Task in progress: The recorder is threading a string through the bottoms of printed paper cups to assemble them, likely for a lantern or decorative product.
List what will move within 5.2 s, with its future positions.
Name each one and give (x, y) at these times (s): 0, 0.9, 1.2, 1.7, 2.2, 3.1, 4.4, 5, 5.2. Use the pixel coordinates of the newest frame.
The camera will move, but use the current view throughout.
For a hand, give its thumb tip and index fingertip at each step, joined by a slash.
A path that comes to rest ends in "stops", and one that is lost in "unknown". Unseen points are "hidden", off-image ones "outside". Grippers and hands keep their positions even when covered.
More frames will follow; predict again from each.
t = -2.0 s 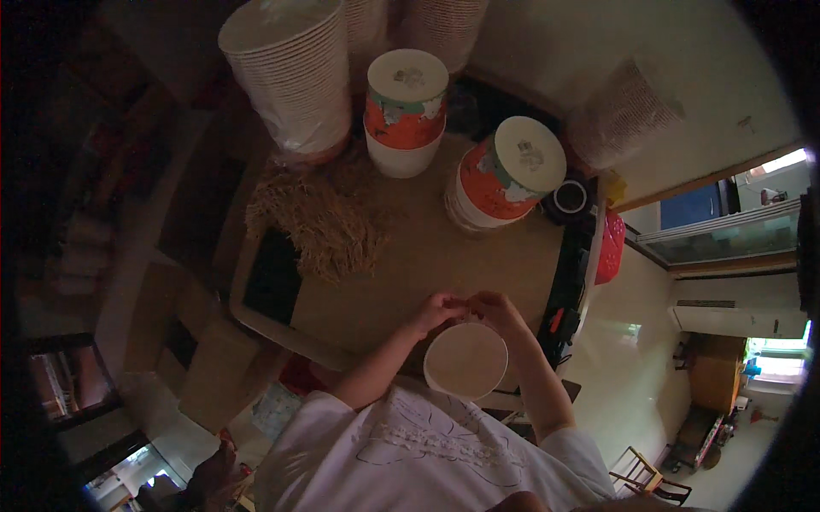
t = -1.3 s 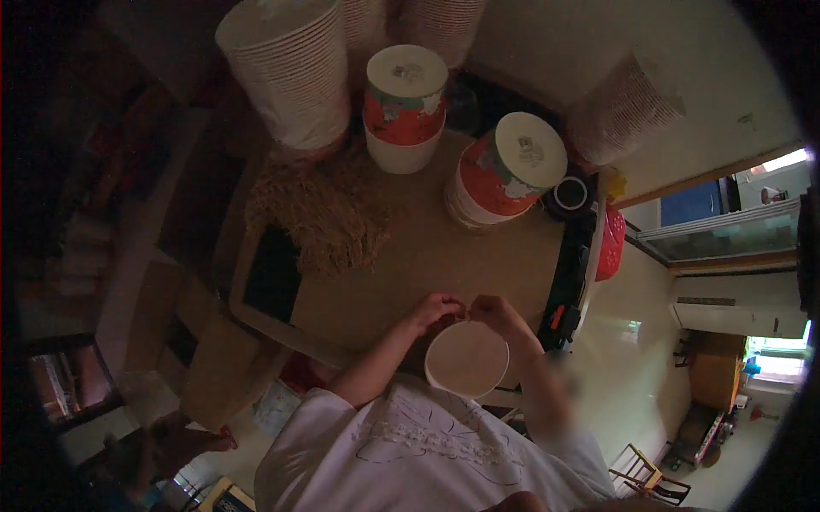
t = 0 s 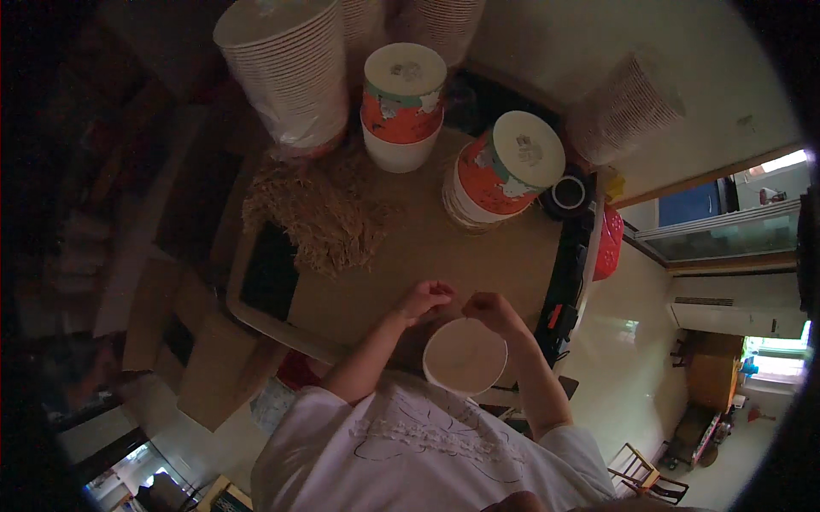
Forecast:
short brown twine string: (463, 311) (461, 304) (459, 305) (462, 303) (462, 302) (463, 295) stops
right hand: (467, 312)/(466, 312) (463, 305)/(463, 306) (464, 306)/(466, 305) (467, 306)/(466, 305) (471, 307)/(468, 307) (465, 300)/(463, 304) (468, 293)/(469, 304) (478, 304)/(476, 307) (480, 311)/(479, 313)

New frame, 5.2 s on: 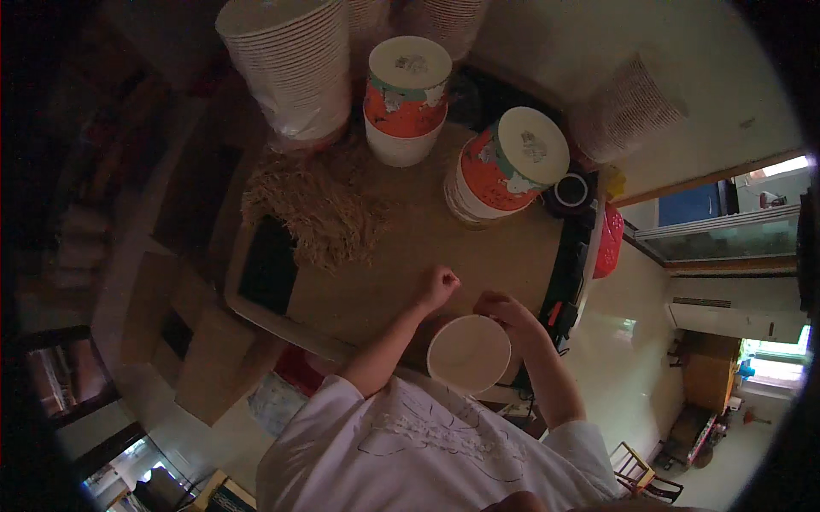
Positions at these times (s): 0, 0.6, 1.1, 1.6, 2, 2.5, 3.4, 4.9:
orange printed paper cup with white interior: (469, 353) (466, 359) (462, 360) (458, 363) (458, 358) (447, 356) (471, 347) (473, 317)
short brown twine string: (468, 293) (467, 303) (476, 324) (466, 329) (465, 314) (452, 313) hidden (507, 328)
left hand: (457, 283)/(453, 283) (449, 285)/(445, 286) (457, 314)/(463, 308) (459, 329)/(462, 325) (456, 320)/(455, 314) (448, 319)/(456, 310) (435, 336)/(430, 328) (442, 300)/(440, 266)
right hand: (480, 307)/(479, 309) (480, 324)/(478, 323) (483, 331)/(487, 328) (475, 337)/(475, 332) (476, 323)/(477, 319) (466, 313)/(464, 305) (553, 279)/(551, 274) (520, 332)/(512, 330)

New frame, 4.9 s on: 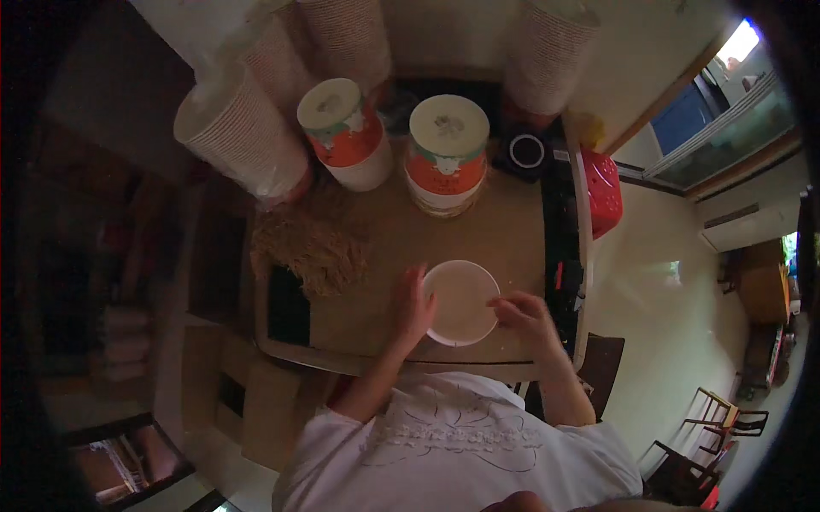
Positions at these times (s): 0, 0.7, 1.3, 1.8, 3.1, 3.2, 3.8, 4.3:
orange printed paper cup with white interior: (460, 302) (460, 306) (464, 301) (472, 320) (471, 326) (471, 326) (473, 329) (471, 349)
short brown twine string: (491, 303) (494, 290) (509, 293) (505, 299) (483, 318) (483, 318) (486, 331) (485, 349)
left hand: (433, 295)/(419, 264) (437, 280)/(437, 272) (449, 311)/(457, 301) (457, 282)/(457, 275) (464, 327)/(471, 314) (464, 328)/(473, 316) (463, 336)/(475, 327) (459, 345)/(463, 335)
right hand: (504, 303)/(498, 304) (499, 293)/(499, 291) (504, 302)/(505, 298) (506, 305)/(504, 300) (493, 331)/(488, 320) (493, 332)/(488, 321) (499, 343)/(493, 334) (497, 362)/(490, 354)

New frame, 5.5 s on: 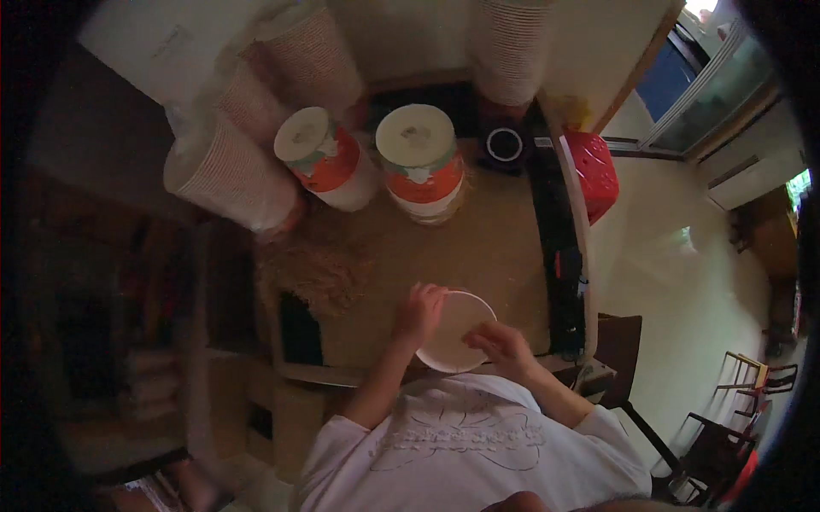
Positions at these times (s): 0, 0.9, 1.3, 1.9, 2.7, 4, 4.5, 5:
short brown twine string: (466, 338) (455, 298) (456, 330) (453, 316) (454, 311) (450, 301) stops
left hand: (442, 299)/(444, 292) (444, 293)/(449, 284) (452, 334)/(457, 326) (449, 318)/(446, 319) (449, 311)/(446, 310) (445, 290)/(457, 286) stops
right hand: (478, 340)/(472, 336) (457, 299)/(452, 301) (459, 330)/(453, 336) (455, 325)/(455, 324) (460, 313)/(460, 314) (462, 300)/(458, 294) stops

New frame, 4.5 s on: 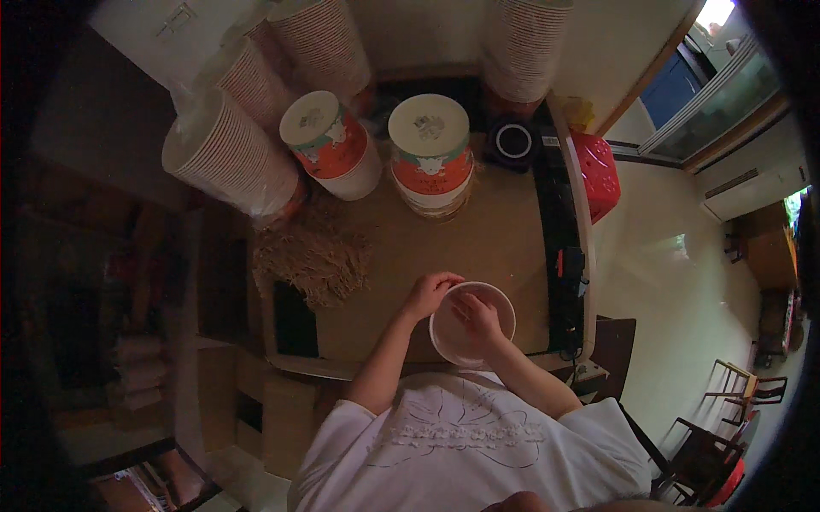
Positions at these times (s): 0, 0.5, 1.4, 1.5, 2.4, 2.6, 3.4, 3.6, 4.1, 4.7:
orange printed paper cup with white interior: (471, 325) (472, 325) (473, 325) (471, 325) (468, 335) (467, 335) stops
short brown twine string: (452, 297) (453, 297) (453, 283) (453, 280) (470, 300) (460, 286) (454, 290) stops
left hand: (448, 284)/(460, 281) (451, 283)/(460, 281) (450, 272)/(453, 276) (451, 270)/(453, 273) (468, 307)/(473, 307) (456, 289)/(453, 289) (450, 289)/(445, 288) (448, 298)/(446, 296) (454, 294)/(455, 292) (452, 287)/(455, 291)

